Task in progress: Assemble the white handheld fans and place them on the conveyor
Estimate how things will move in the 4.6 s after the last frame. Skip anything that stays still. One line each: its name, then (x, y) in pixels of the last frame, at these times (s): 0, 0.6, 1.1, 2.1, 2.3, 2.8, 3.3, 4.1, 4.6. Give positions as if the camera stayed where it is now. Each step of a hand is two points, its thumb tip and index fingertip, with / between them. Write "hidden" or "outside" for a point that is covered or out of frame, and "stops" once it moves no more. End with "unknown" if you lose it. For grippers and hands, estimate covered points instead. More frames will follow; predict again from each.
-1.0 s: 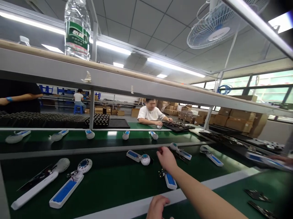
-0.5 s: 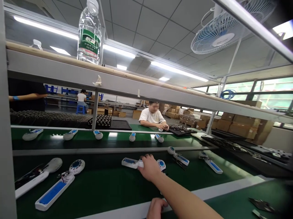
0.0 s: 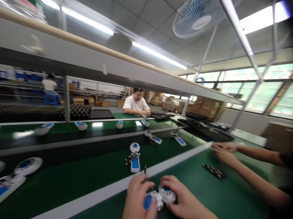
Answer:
white handheld fan with blue battery: (158, 198) (166, 201) (166, 204) (160, 207) (160, 205) (160, 201) (151, 204) (153, 211) (152, 213)
right hand: (172, 204)/(160, 190) (170, 183)/(170, 188) (167, 189)/(164, 191) (167, 204)/(168, 205) (168, 196)/(169, 198) (166, 191)/(167, 193) (154, 191)/(154, 194) (156, 195)/(156, 197) (158, 198)/(157, 200)

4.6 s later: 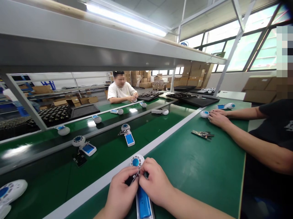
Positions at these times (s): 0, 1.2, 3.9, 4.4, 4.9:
white handheld fan with blue battery: (142, 190) (143, 191) (39, 177) stops
white handheld fan with blue battery: (85, 147) (85, 147) outside (99, 187) (145, 182)
right hand: (145, 176)/(143, 179) (145, 176)/(143, 179) outside (114, 197)/(113, 194) unknown

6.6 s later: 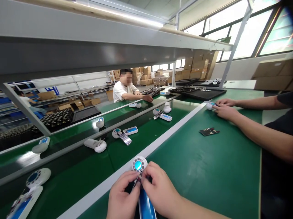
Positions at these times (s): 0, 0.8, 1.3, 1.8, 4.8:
white handheld fan with blue battery: (143, 192) (143, 194) (143, 194) (142, 196) outside
left hand: (139, 181)/(141, 177) (140, 182)/(143, 176) (139, 180)/(142, 178) (139, 180)/(141, 180) (39, 210)/(36, 207)
right hand: (147, 179)/(145, 184) (147, 179)/(145, 184) (145, 177)/(144, 182) (142, 177)/(140, 182) (137, 188)/(138, 196)

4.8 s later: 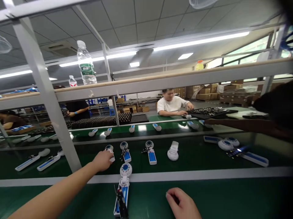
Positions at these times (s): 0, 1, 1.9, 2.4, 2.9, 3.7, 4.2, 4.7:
white handheld fan with blue battery: (109, 153) (155, 212) (150, 215) (157, 215) outside outside (159, 212) (160, 214)
left hand: (115, 162)/(114, 160) outside (141, 210)/(141, 207) (149, 203)/(152, 201) (153, 212)/(156, 207) outside/(166, 214) unknown
right hand: (167, 193)/(166, 200) (158, 207)/(153, 203) (159, 211)/(157, 216) (164, 201)/(162, 210) (163, 211)/(162, 218) (163, 210)/outside (163, 213)/outside (162, 213)/outside

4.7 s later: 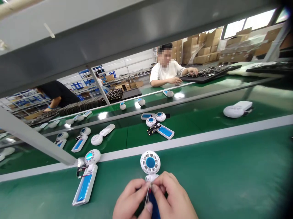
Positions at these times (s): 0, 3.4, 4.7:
white handheld fan with blue battery: (152, 187) (138, 198) (145, 206)
left hand: (151, 203)/(155, 186) (135, 190)/(141, 182) (139, 198)/(150, 193)
right hand: (155, 185)/(153, 193) (141, 193)/(137, 201) (150, 193)/(150, 203)

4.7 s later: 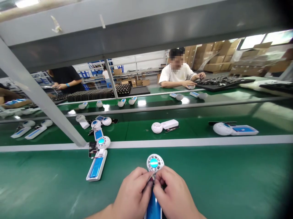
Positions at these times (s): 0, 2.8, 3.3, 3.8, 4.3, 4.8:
white handheld fan with blue battery: (154, 189) (152, 180) (155, 187) (156, 186) (157, 186) (154, 191)
left hand: (151, 181)/(159, 179) (136, 173)/(151, 166) (138, 183)/(149, 172) (132, 171)/(141, 167) (134, 180)/(140, 182) (144, 196)/(143, 179)
right hand: (158, 180)/(159, 188) (160, 174)/(158, 176) (156, 174)/(156, 180) (157, 167)/(154, 174) (158, 165)/(157, 170) (155, 176)/(153, 182)

